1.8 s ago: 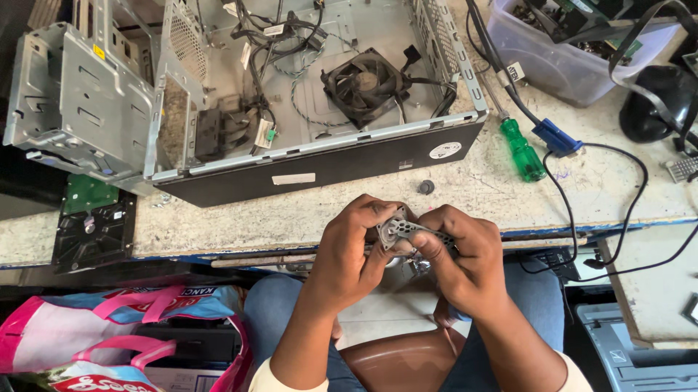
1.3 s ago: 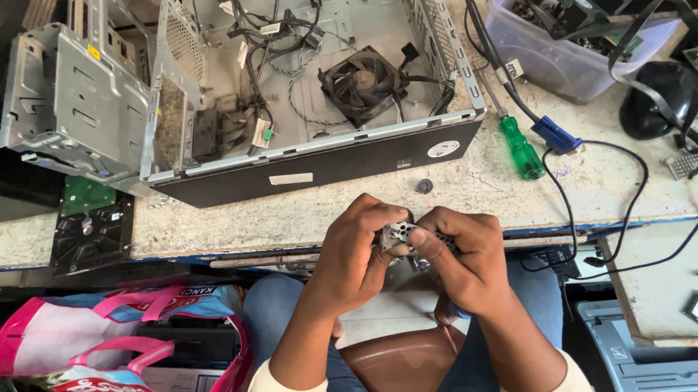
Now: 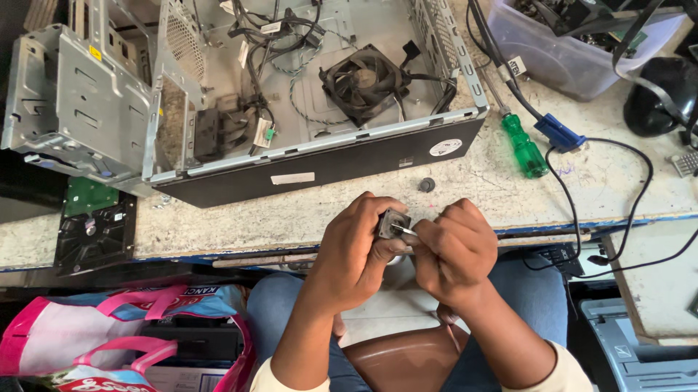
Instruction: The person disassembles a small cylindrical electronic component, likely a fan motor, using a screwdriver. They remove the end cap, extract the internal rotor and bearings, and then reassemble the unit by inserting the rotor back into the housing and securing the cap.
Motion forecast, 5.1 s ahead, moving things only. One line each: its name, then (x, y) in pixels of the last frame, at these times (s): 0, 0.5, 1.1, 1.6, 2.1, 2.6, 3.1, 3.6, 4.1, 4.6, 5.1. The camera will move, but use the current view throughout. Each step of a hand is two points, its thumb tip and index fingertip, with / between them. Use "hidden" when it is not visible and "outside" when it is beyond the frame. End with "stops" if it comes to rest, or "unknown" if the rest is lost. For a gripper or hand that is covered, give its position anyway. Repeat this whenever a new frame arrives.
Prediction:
small square black component housing: (393, 224) (390, 224) (399, 219) (394, 213) (409, 214) (377, 214) (373, 209) (384, 209) (384, 210) (385, 211) (392, 212)
perforated metal slot bracket: (410, 232) (409, 228) (420, 224) (420, 222) (429, 207) (425, 216) (413, 217) (411, 217) (423, 227) (425, 223) (410, 212)
left hand: (405, 242)/(400, 208) (405, 241)/(400, 205) (412, 232)/(407, 199) (401, 229)/(404, 196) (408, 233)/(404, 198) (375, 224)/(389, 187) (373, 219)/(385, 192) (388, 217)/(382, 195) (387, 215)/(383, 193) (394, 220)/(385, 196) (409, 228)/(385, 205)
right hand: (417, 235)/(419, 230) (409, 229)/(418, 236) (433, 222)/(427, 237) (422, 217)/(425, 225) (432, 209)/(434, 213) (426, 214)/(435, 216) (407, 214)/(413, 218) (406, 217)/(417, 220) (408, 219)/(414, 225) (409, 214)/(418, 220) (423, 211)/(420, 205)

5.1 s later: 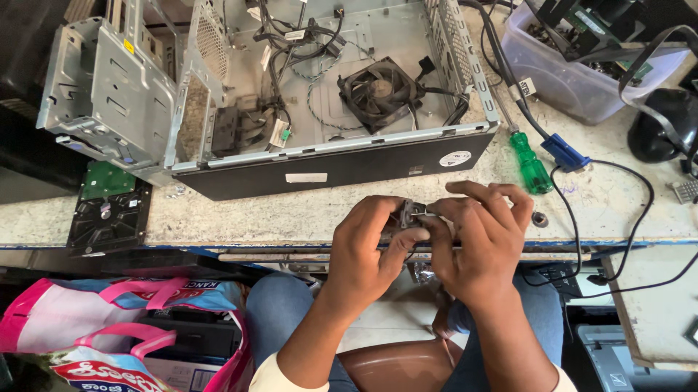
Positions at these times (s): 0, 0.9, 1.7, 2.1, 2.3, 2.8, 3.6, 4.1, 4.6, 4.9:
small square black component housing: (411, 215) (416, 217) (420, 222) (424, 222) (417, 211) (417, 210) (415, 229) (415, 232) (402, 223) (401, 222)
perforated metal slot bracket: (429, 216) (429, 216) (445, 209) (453, 206) (446, 223) (443, 214) (438, 228) (437, 236) (427, 233) (423, 222)
left hand: (426, 231)/(404, 206) (431, 237)/(410, 199) (419, 238)/(420, 203) (421, 238)/(416, 206) (411, 229)/(413, 199) (415, 232)/(414, 203) (426, 254)/(419, 210) (428, 256)/(414, 214) (400, 244)/(400, 205) (400, 244)/(400, 208)
right hand: (440, 215)/(439, 209) (440, 223)/(427, 196) (451, 210)/(437, 210) (460, 206)/(460, 203) (441, 216)/(444, 210) (433, 223)/(441, 206) (427, 233)/(437, 227) (425, 235)/(436, 233) (422, 231)/(439, 229) (436, 232)/(432, 227)

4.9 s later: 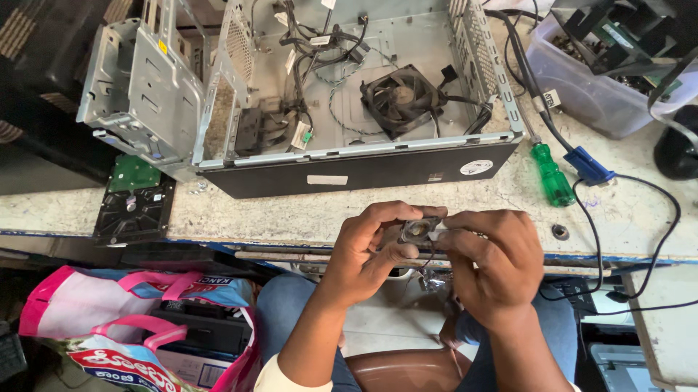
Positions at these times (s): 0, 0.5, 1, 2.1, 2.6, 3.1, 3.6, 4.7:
small square black component housing: (418, 230) (423, 225) (436, 221) (441, 238) (443, 230) (435, 223) (433, 228) (438, 229)
perforated metal slot bracket: (441, 231) (437, 229) (456, 230) (456, 247) (463, 234) (452, 229) (444, 240) (444, 239)
left hand: (416, 252)/(417, 216) (425, 241)/(433, 195) (432, 241)/(439, 193) (447, 260)/(457, 216) (437, 245)/(453, 209) (427, 229)/(439, 208) (422, 227)/(439, 213) (426, 218)/(449, 220)
right hand: (453, 242)/(449, 236) (452, 232)/(451, 222) (454, 227)/(464, 223) (448, 245)/(466, 241) (444, 240)/(470, 224) (438, 236)/(460, 237) (434, 242)/(451, 237) (441, 241)/(454, 237)

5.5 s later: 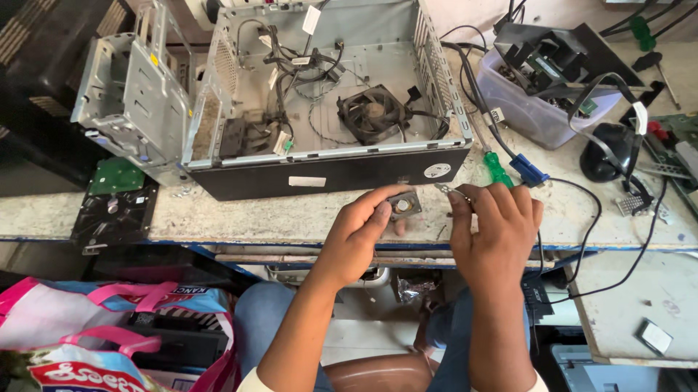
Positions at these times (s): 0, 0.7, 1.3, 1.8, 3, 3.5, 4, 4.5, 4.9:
small square black component housing: (404, 205) (405, 202) (406, 206) (404, 210) (401, 215) stops
left hand: (392, 205)/(412, 193) (396, 210)/(407, 183) (398, 211)/(408, 195) (392, 204)/(404, 199) (398, 232)/(398, 196) (394, 231)/(398, 198) (397, 232)/(395, 198) (402, 234)/(394, 199) (397, 229)/(392, 194)
right hand: (455, 197)/(461, 197) (411, 225)/(413, 207) (413, 222)/(408, 213) (416, 228)/(407, 214) (419, 217)/(423, 217) (423, 221)/(422, 218) (417, 226)/(420, 201) (417, 225)/(414, 197) (411, 229)/(407, 215)

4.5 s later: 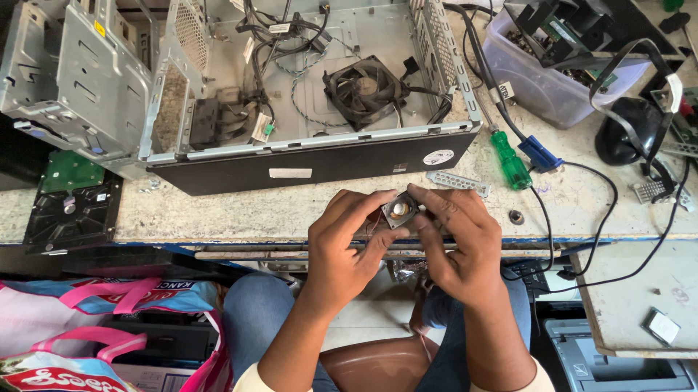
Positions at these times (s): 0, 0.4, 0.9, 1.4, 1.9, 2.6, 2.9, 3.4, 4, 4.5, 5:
small square black component housing: (399, 209) (396, 208) (393, 207) (398, 205) (397, 209) (388, 202) (376, 198) (380, 201) stops
perforated metal slot bracket: (458, 183) (458, 183) (458, 183) (458, 183) (458, 183) (462, 181) (461, 178) (409, 205) (408, 209) (410, 209) (494, 217)
left hand: (403, 229)/(394, 190) (397, 223)/(390, 184) (401, 224)/(391, 184) (382, 220)/(390, 188) (381, 225)/(390, 188) (387, 218)/(379, 185) (378, 213)/(371, 178) (378, 217)/(374, 184) stops
right hand: (420, 217)/(416, 186) (412, 221)/(407, 206) (412, 219)/(409, 206) (416, 217)/(423, 206) (421, 218)/(423, 210) (466, 193)/(476, 178) (466, 192)/(473, 178) (426, 216)/(427, 197) (425, 218)/(422, 202) (425, 219)/(426, 208) (501, 217)/(495, 204)

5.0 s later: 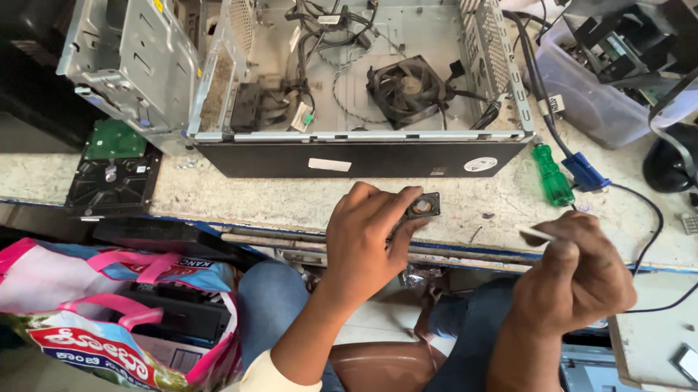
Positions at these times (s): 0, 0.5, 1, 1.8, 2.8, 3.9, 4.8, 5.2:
small square black component housing: (422, 206) (424, 207) (420, 209) (425, 213) (429, 218) (431, 221) (426, 216) (425, 215)
perforated metal slot bracket: (543, 234) (452, 223) (502, 243) (488, 237) (457, 223) (462, 228) (457, 230) (451, 235)
left hand: (416, 221)/(418, 188) (422, 226)/(420, 191) (413, 224)/(419, 191) (413, 228)/(427, 194) (412, 233)/(431, 198) (410, 233)/(433, 203) (405, 228)/(427, 196) (413, 228)/(420, 199)
right hand: (549, 235)/(542, 221) (454, 239)/(466, 218) (503, 231)/(504, 231) (484, 230)/(483, 232) (463, 216)/(463, 219) (458, 227)/(466, 230) (460, 233)/(467, 234) (455, 237)/(458, 238)

